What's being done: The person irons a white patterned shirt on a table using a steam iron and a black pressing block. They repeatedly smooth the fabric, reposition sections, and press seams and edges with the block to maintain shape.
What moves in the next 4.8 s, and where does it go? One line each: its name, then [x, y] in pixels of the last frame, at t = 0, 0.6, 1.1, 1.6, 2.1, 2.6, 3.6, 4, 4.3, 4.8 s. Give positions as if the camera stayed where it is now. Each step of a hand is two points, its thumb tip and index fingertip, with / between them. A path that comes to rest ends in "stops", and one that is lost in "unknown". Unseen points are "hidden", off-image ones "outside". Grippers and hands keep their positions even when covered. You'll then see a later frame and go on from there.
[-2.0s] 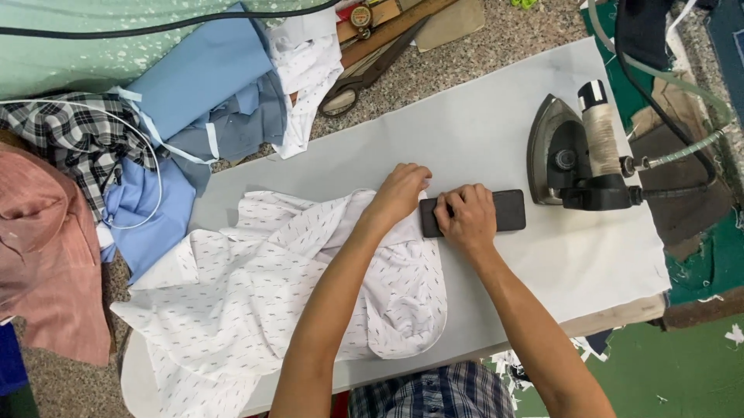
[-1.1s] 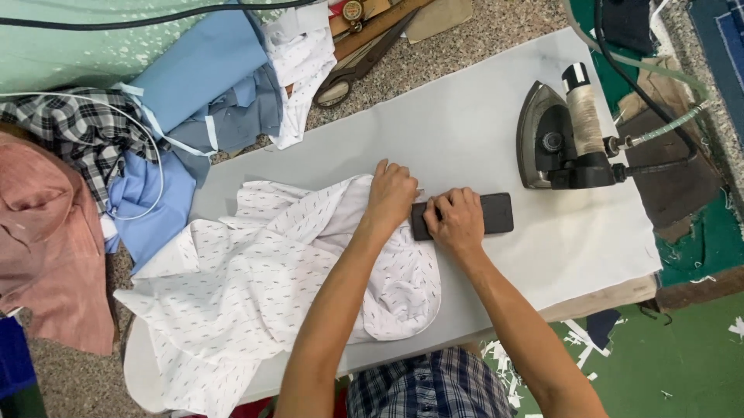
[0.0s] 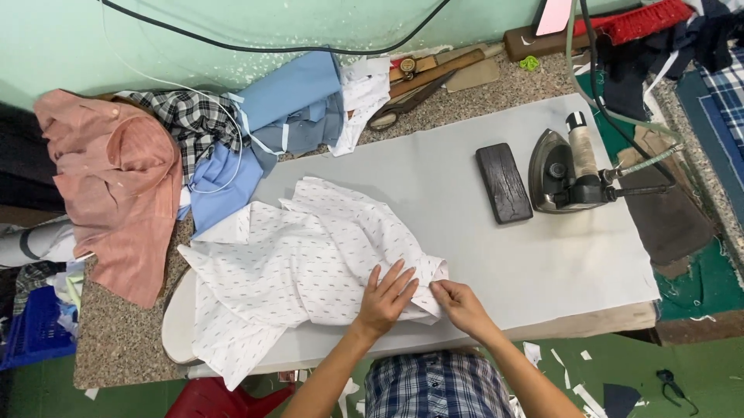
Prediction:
white patterned shirt: [308, 267] [310, 268] [308, 266] [307, 265] [306, 266] [305, 268] [257, 280] [310, 274] stops
left hand: [413, 285]/[416, 282] [419, 293]/[424, 284] [419, 294]/[422, 304] [421, 294]/[424, 305] [407, 285]/[404, 283] [409, 282]/[426, 263] [300, 299]/[296, 283] [425, 272]/[423, 270] [425, 274]/[417, 271] [420, 281]/[413, 276]
right hand: [432, 286]/[426, 299] [430, 280]/[441, 299] [437, 280]/[442, 298] [435, 282]/[449, 302] [432, 278]/[433, 294] [426, 279]/[423, 290] [340, 287]/[335, 288] [459, 277]/[455, 266] [438, 287]/[436, 269] [553, 200]/[585, 174]

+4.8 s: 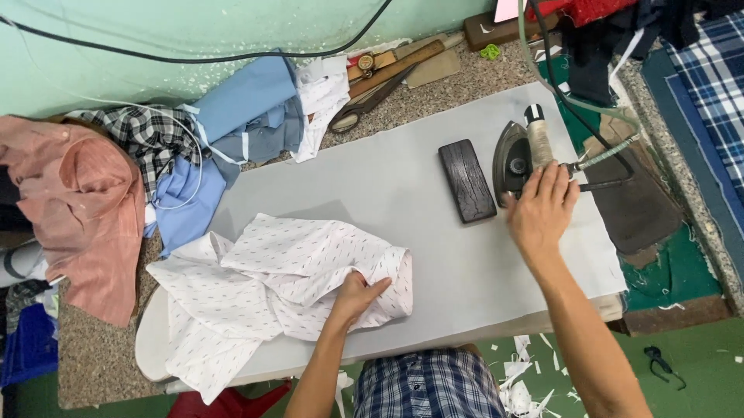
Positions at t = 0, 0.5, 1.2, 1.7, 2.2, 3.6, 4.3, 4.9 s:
steam iron: [530, 163] [537, 178] [449, 321] [445, 301] [448, 310] [448, 296] [464, 308] [559, 220]
left hand: [385, 285]/[380, 279] [384, 282]/[379, 282] [391, 289]/[384, 282] [378, 286]/[373, 279] [361, 286]/[357, 277] [386, 290]/[379, 283] stops
right hand: [511, 196]/[538, 169] [529, 155]/[539, 148] [414, 313]/[435, 307] [414, 285]/[432, 283] [415, 301]/[438, 297] [413, 286]/[435, 285] [427, 315]/[443, 303] [546, 253]/[573, 214]

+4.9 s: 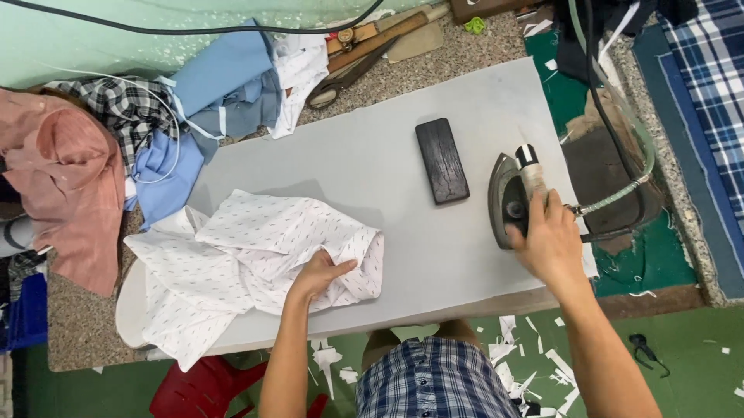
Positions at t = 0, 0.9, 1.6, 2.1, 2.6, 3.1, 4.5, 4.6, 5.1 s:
white patterned shirt: [250, 261] [242, 265] [239, 261] [237, 262] [239, 265] [186, 321] outside outside outside
black pressing block: [442, 161] [445, 261] [414, 261] [414, 257] [412, 254] [418, 223] [418, 213] stops
left hand: [351, 267]/[347, 260] [349, 266]/[348, 258] [351, 267]/[350, 261] [349, 271]/[349, 264] [348, 268]/[346, 260] [208, 381]/[201, 370] outside outside outside
right hand: [510, 234]/[539, 195] [423, 274]/[436, 242] [382, 280]/[381, 250] [383, 275]/[382, 245] [380, 272]/[380, 243] [382, 250]/[387, 221] [300, 392]/[319, 398] [299, 386]/[319, 396] [293, 414]/outside

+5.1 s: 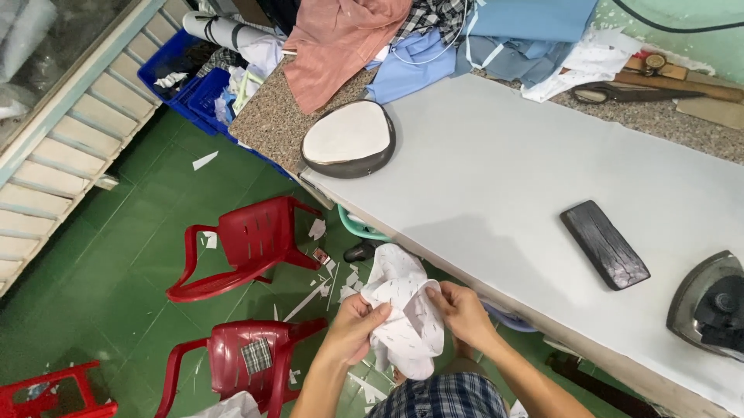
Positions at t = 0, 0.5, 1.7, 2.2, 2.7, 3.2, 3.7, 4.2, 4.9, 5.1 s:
white patterned shirt: [402, 309] [414, 317] [327, 282] [278, 239] [263, 212] [391, 132] [441, 168] [431, 166] stops
black pressing block: [604, 245] [604, 245] [604, 245] [604, 245] [604, 245] [604, 245] [599, 249] [569, 233] [570, 234] [575, 232]
left hand: [391, 307]/[399, 299] [391, 341]/[401, 338] [311, 258]/[320, 254] [251, 224]/[261, 221] [216, 216]/[213, 209] [483, 167]/[481, 154] [525, 205]/[514, 211] [520, 210]/[505, 218] stops
right hand: [428, 289]/[436, 310] [446, 316]/[452, 333] [346, 241]/[341, 237] [300, 196]/[300, 196] [252, 206]/[250, 208] [509, 154]/[501, 155] [571, 244]/[595, 217] [542, 242]/[538, 219] [545, 246]/[541, 222] [548, 242]/[544, 216]

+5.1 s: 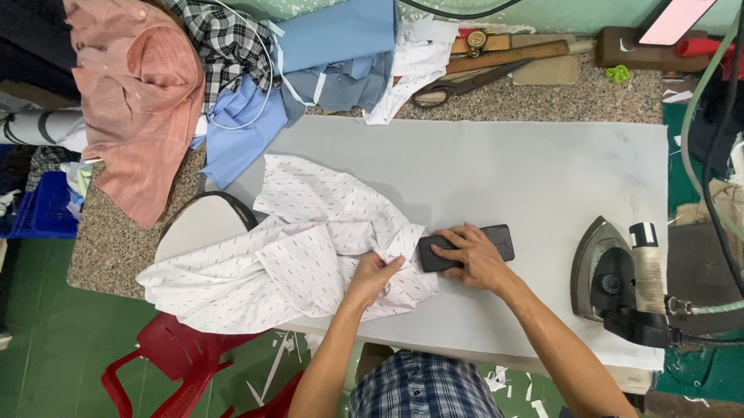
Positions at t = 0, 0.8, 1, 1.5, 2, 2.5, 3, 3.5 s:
white patterned shirt: [295, 253] [294, 252] [296, 253] [294, 258] [221, 338] outside outside outside
black pressing block: [466, 248] [466, 256] [466, 256] [497, 249] [447, 315] hidden hidden hidden
left hand: [405, 260]/[398, 267] [401, 262]/[395, 268] [401, 261]/[394, 266] [399, 262]/[396, 265] [243, 386]/[252, 371] outside outside outside
right hand: [445, 275]/[431, 250] [422, 227]/[420, 227] [426, 226]/[418, 220] [466, 231]/[467, 225] [291, 334]/[282, 318] outside outside outside

